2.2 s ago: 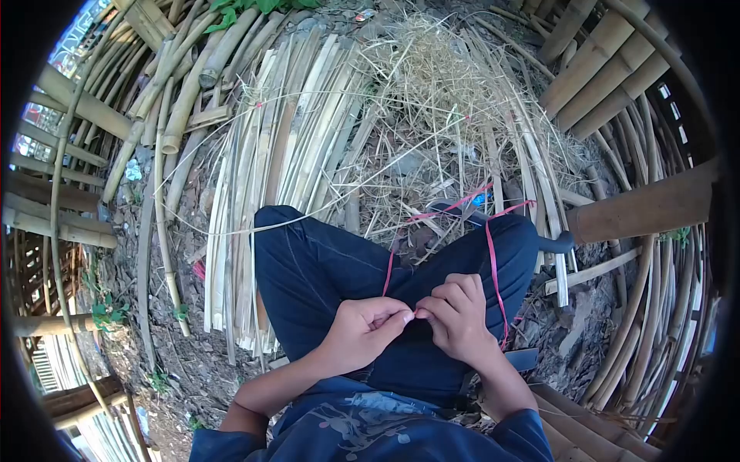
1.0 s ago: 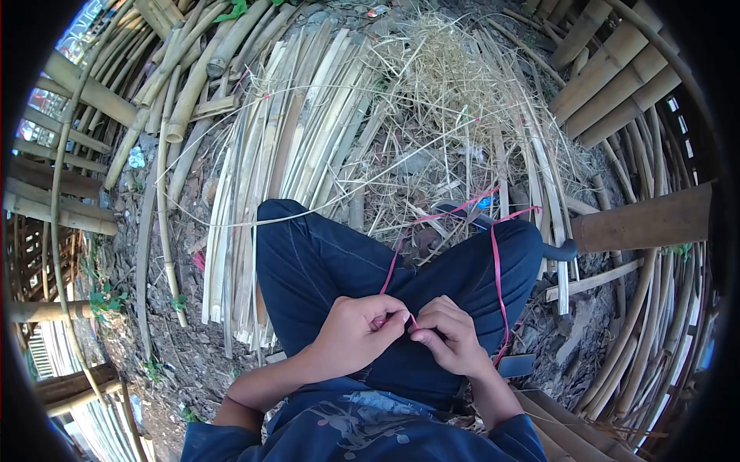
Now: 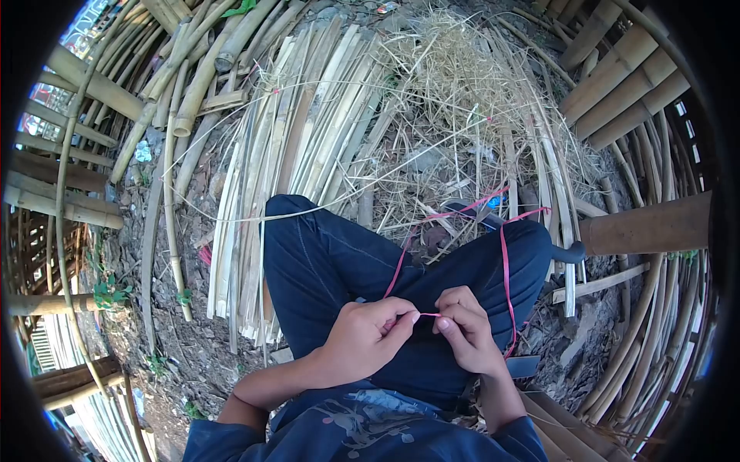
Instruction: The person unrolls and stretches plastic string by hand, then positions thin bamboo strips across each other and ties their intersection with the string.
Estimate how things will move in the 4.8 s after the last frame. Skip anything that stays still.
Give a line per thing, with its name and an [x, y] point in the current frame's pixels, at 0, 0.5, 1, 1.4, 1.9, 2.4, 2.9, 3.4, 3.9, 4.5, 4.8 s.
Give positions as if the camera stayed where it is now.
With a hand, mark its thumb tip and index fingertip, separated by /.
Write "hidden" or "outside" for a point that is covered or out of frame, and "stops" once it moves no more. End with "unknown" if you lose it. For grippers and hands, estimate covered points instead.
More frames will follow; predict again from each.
pink plastic string: [399, 266] [411, 267] [416, 264] [414, 262] [429, 267] [421, 268] [425, 274] [420, 270] [426, 277] [419, 270] [429, 316]
left hand: [415, 320]/[415, 315] [418, 318]/[418, 317] [423, 319]/[425, 316] [412, 314]/[414, 314] [417, 309]/[419, 309] [396, 296]/[399, 293] [414, 316]/[416, 315] [394, 296]/[399, 294] [417, 322]/[417, 320] [419, 324]/[418, 324] [401, 314]/[398, 317]
right hand: [433, 325]/[438, 324] [437, 317]/[441, 305] [450, 307]/[442, 310] [425, 323]/[430, 317] [513, 293]/[499, 307] [451, 315]/[458, 307] [492, 293]/[500, 289] [451, 327]/[452, 320] [461, 352]/[442, 307] [423, 355]/[429, 325] [616, 337]/[606, 360]

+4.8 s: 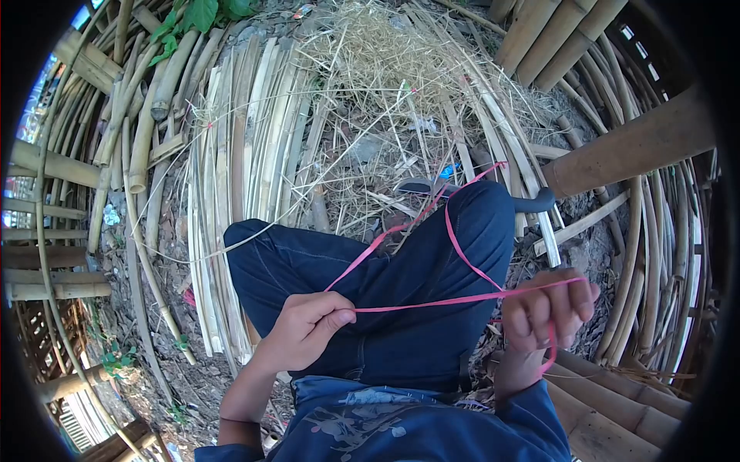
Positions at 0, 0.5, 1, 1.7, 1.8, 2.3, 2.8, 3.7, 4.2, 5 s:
pink plastic string: [364, 310] [329, 304] [338, 275] [366, 258] [357, 252] [350, 255] [361, 255] [373, 249] [379, 240] [383, 248]
left hand: [349, 312]/[349, 315] [156, 241]/[162, 245] [162, 262]/[166, 267] [184, 251]/[187, 262] [176, 246]/[178, 254] [156, 237]/[157, 241] [150, 236]/[151, 245] [143, 256]/[147, 267] [147, 254]/[152, 267] [149, 250]/[152, 262]
right hand: [595, 286]/[585, 317] [528, 352]/[531, 339] [496, 291]/[523, 282] [565, 242]/[547, 249] [534, 246]/[526, 234] [492, 263]/[507, 218] [559, 264]/[561, 249] [582, 222]/[566, 237] [563, 228]/[564, 218] [586, 236]/[565, 261]

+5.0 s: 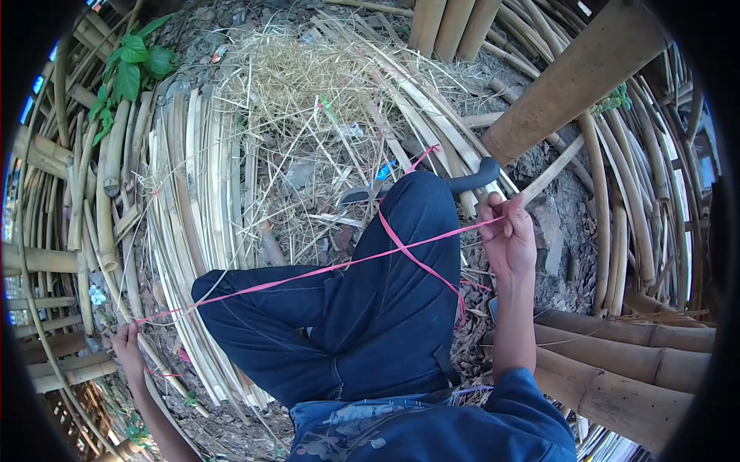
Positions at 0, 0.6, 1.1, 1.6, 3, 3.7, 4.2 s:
pink plastic string: [310, 274] [300, 272] [308, 270] [312, 282] [259, 289] [271, 277] [274, 290]
left hand: [130, 321]/[136, 331] [129, 323]/[137, 334] [136, 322]/[141, 333] [134, 321]/[140, 332] [138, 319]/[143, 326] [144, 313]/[149, 318] [143, 308]/[147, 317]
right hand: [527, 198]/[511, 232] [489, 209]/[490, 206] [514, 205]/[505, 223] [498, 219]/[489, 237] [469, 228]/[467, 222] [486, 212]/[486, 203] [528, 220]/[521, 249]

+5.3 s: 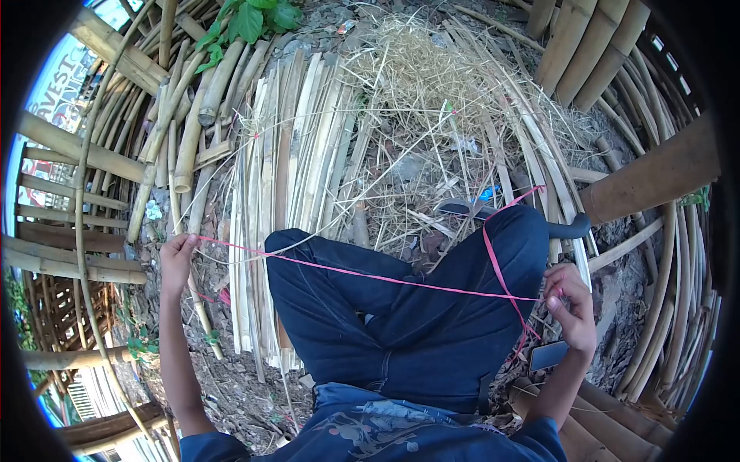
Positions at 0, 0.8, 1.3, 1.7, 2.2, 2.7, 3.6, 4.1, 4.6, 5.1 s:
pink plastic string: [353, 274] [360, 271] [387, 275] [351, 282] [370, 267] [344, 278] [369, 260] [386, 295] [363, 344] [367, 307]
left hand: [194, 234]/[197, 242] [193, 238]/[197, 248] [216, 257]/[215, 263] [198, 246]/[201, 252] [224, 252]/[224, 258] [212, 256]/[216, 258] [192, 242]/[197, 247] [180, 237]/[183, 244] [172, 196]/[170, 198] [184, 222]/[193, 221]
right hand: [544, 290]/[552, 297] [557, 286]/[563, 291] [595, 288]/[592, 276] [526, 309]/[545, 313] [597, 288]/[591, 276] [631, 295]/[623, 303] [553, 286]/[558, 283] [570, 300]/[558, 318] outside [556, 311]/[535, 304]

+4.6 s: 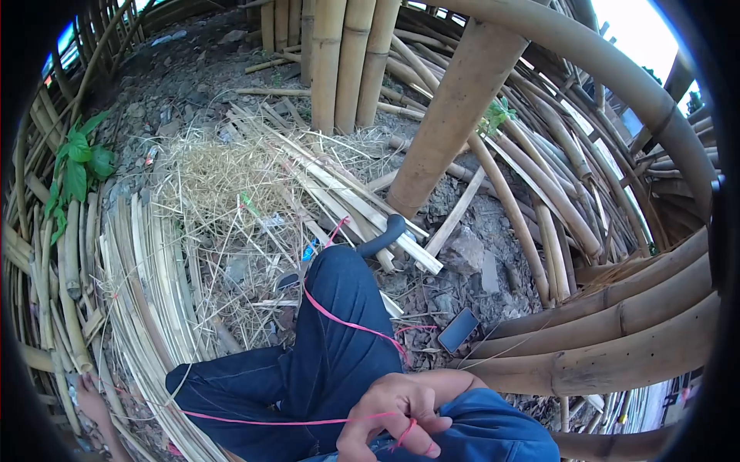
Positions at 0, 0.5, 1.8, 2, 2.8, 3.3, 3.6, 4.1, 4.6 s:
pink plastic string: [260, 423] [235, 395] [339, 424] [338, 440] [231, 356] [276, 405] [263, 409] [224, 411] [198, 412]
left hand: [82, 374]/[82, 377] [99, 391]/[105, 388] [323, 406]/[323, 404] [319, 410]/[325, 415] [179, 406]/[186, 422] [259, 415]/[257, 422] [239, 425]/[239, 437] [109, 413]/[126, 426] [86, 421]/[92, 429]
right hand: [457, 440]/outside [344, 324]/[328, 329] [287, 383]/[272, 354] [288, 380]/[272, 344] [392, 286]/[387, 278] [342, 407]/[352, 447] [301, 388]/[309, 377] [320, 383]/[338, 373] [315, 381]/[325, 367]

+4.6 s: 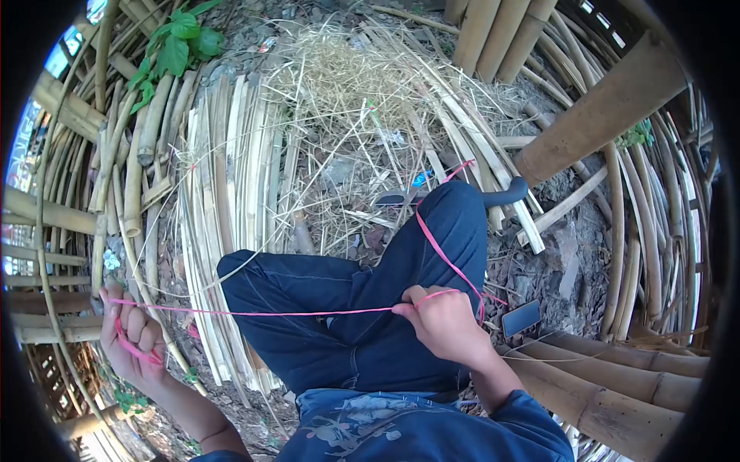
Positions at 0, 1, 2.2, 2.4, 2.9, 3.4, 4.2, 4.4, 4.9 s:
pink plastic string: [260, 313] [212, 381] [229, 354] [228, 358] [229, 340] [240, 331] [290, 331] [309, 350] [290, 329]
left hand: [106, 295]/[110, 306] [154, 336]/[174, 351] [98, 362]/[113, 371] [91, 359]/[106, 369] [92, 344]/[109, 357] [97, 337]/[113, 351] [230, 345]/[225, 345] [265, 353]/[260, 346] [251, 317]/[271, 309]
right hand: [401, 315]/[415, 303] [586, 407]/[529, 237] [409, 281]/[419, 279] [398, 314]/[411, 311] [410, 283]/[418, 279] [415, 273]/[443, 273] [612, 237]/[595, 225] [549, 259]/[547, 211] [324, 325]/[328, 323]

